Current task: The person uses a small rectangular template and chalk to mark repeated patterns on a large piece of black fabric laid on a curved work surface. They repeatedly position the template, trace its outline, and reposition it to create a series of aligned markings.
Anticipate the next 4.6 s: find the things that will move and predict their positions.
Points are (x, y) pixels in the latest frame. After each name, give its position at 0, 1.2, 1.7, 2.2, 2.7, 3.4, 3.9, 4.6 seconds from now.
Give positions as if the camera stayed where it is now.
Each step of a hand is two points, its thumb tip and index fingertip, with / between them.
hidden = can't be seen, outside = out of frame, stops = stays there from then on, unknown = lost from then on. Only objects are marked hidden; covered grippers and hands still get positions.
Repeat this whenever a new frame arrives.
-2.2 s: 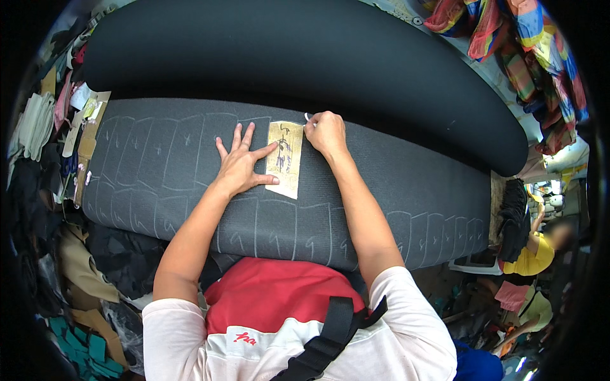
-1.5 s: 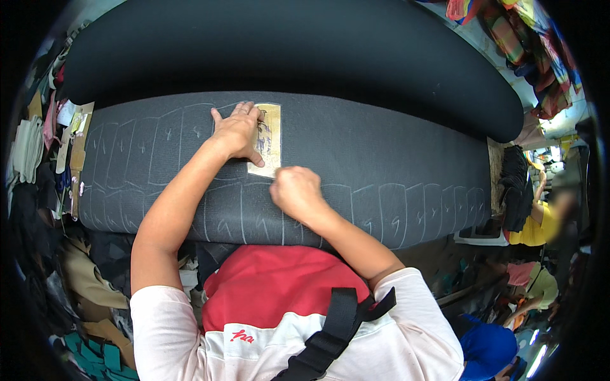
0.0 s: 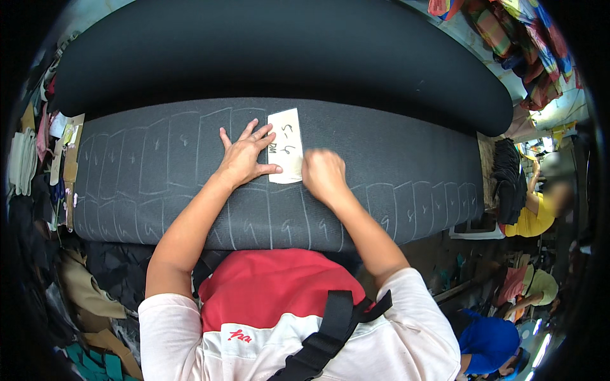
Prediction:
cardboard template: (285, 146) (317, 148) (316, 147) (314, 139) (363, 128) (344, 151) stops
white chalk: hidden (334, 119) (334, 107) (306, 172) (413, 163) (347, 114) (353, 107) (373, 172)
left hand: (279, 175)/(271, 136) (312, 167)/(310, 133) (310, 166)/(307, 134) (308, 163)/(304, 133) (339, 155)/(351, 152) (338, 176)/(341, 142) stops
right hand: (308, 161)/(308, 162) (332, 125)/(333, 122) (333, 111)/(336, 112) (313, 179)/(315, 177) (406, 164)/(404, 166) (343, 119)/(346, 119) (352, 112)/(355, 112) (371, 175)/(373, 175)

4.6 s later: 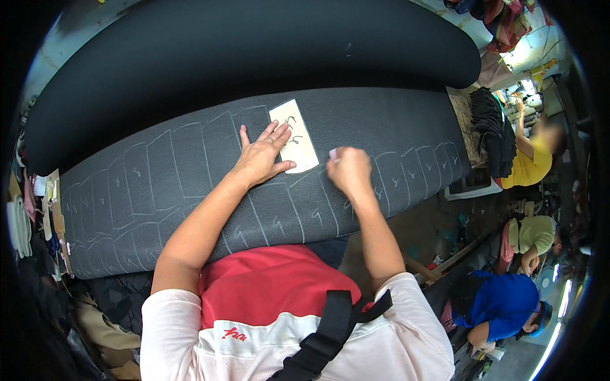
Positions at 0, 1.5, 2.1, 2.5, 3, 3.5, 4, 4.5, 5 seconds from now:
cardboard template: (295, 136) (304, 121) (309, 129) (311, 130) (308, 128) (304, 127) (308, 130) (102, 174) (187, 149)
white chalk: (333, 154) (347, 145) (351, 140) (305, 93) (319, 87) (313, 162) (348, 152) stops
left hand: (291, 167)/(287, 131) (295, 115)/(290, 101) (311, 148)/(305, 118) (314, 144)/(308, 114) (309, 146)/(303, 118) (306, 145)/(299, 117) (299, 120)/(290, 92) (106, 198)/(112, 188) (163, 146)/(170, 145)
right hand: (330, 158)/(333, 158) (349, 145)/(348, 147) (348, 139)/(347, 140) (302, 99)/(305, 99) (318, 93)/(323, 94) (317, 163)/(321, 163) (345, 151)/(348, 155) stops

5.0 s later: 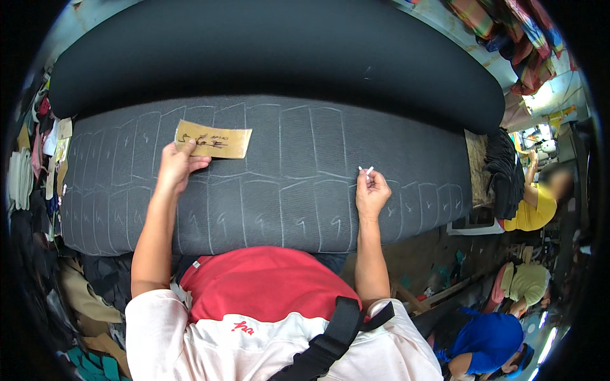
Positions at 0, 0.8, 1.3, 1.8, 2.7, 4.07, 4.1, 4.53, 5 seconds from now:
cardboard template: (213, 141) (335, 148) (342, 153) (343, 152) (346, 145) (364, 152) (363, 152) (365, 148) (363, 144)
white chalk: (368, 170) (385, 174) (360, 119) (364, 108) (383, 163) (391, 117) (390, 118) (391, 178) (408, 162)
left hand: (190, 133)/(197, 133) (342, 179)/(344, 146) (346, 175)/(346, 138) (347, 174)/(344, 137) (358, 128)/(363, 107) (376, 172)/(378, 143) (376, 171)/(378, 143) (377, 169)/(378, 141) (371, 153)/(364, 120)
right hand: (362, 171)/(364, 172) (383, 173)/(380, 172) (357, 123)/(360, 125) (360, 112)/(364, 110) (378, 168)/(377, 161) (388, 118)/(390, 119) (389, 120)/(390, 121) (387, 180)/(388, 181) (409, 162)/(410, 164)

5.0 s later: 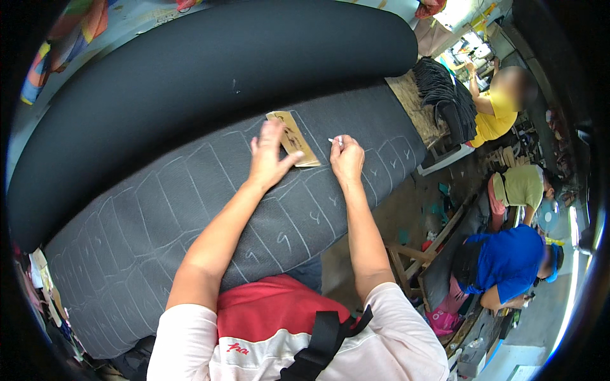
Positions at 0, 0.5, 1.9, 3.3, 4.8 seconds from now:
cardboard template: (294, 139) (280, 144) stops
white chalk: (336, 141) (324, 144) hidden hidden hidden
chalk-marked dark fabric sheet: (193, 208) (193, 208) (192, 225) (176, 238) (180, 235)
large black fabric roll: (198, 74) (189, 73) (212, 73) stops
left hand: (292, 153)/(271, 125) (69, 146)/(82, 163) (146, 334)/(155, 313) (154, 347)/(159, 340) (173, 225)/(156, 206)
right hand: (337, 141)/(339, 142) (325, 145)/(327, 143) (400, 185)/(385, 189) (420, 178)/(406, 180) (365, 140)/(391, 138)

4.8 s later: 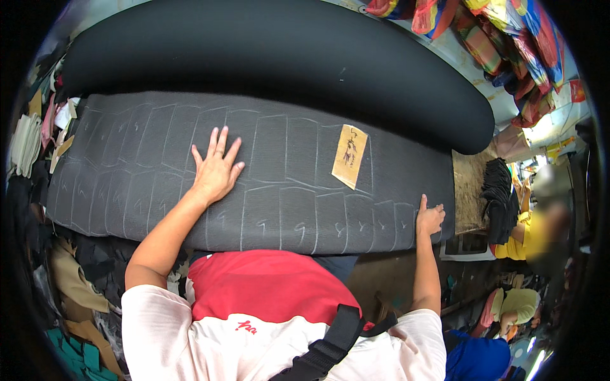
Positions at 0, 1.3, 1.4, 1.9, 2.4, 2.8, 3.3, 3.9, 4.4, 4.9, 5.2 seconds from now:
cardboard template: (349, 156) (391, 132) (397, 152) (374, 166) (374, 169) (370, 172) (374, 169) (381, 173) (400, 178) (393, 174) (391, 175)
white chalk: hidden hidden hidden hidden (392, 158) (377, 137) (392, 173) (403, 193) (414, 190) (415, 162) (390, 143)
chalk-marked dark fabric sheet: (243, 176) (296, 177) stops
left hand: (238, 164)/(234, 139) (376, 142)/(383, 136) (379, 151)/(393, 150) (372, 184)/(370, 158) (370, 187)/(370, 160) (369, 189)/(368, 163) (370, 187)/(369, 163) (385, 161)/(389, 141) (398, 204)/(405, 192) (395, 193)/(400, 170) (397, 191)/(400, 168)
right hand: (424, 196)/(443, 206) (419, 197)/(440, 208) (419, 197)/(440, 208) (428, 203)/(439, 208) (389, 159)/(390, 157) (375, 140)/(378, 138) (393, 176)/(393, 175) (401, 189)/(399, 187) (407, 191)/(413, 182) (413, 164)/(413, 162) (391, 145)/(392, 143)

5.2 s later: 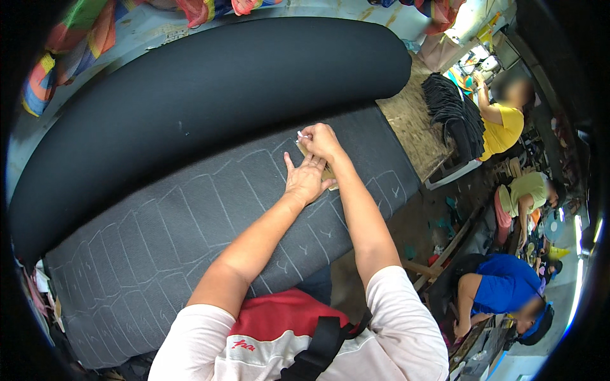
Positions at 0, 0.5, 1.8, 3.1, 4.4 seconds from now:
cardboard template: (321, 163) (322, 160) (350, 150) (342, 151) (362, 165)
white chalk: (300, 135) hidden (381, 168) (340, 118) (390, 175)
left hand: (333, 181)/(324, 154) (333, 181)/(325, 154) (355, 188)/(353, 167) (351, 180)/(338, 150) (367, 135)/(355, 114)
right hand: (302, 137)/(303, 133) (330, 142)/(330, 140) (379, 167)/(377, 168) (338, 121)/(340, 118) (387, 174)/(384, 174)

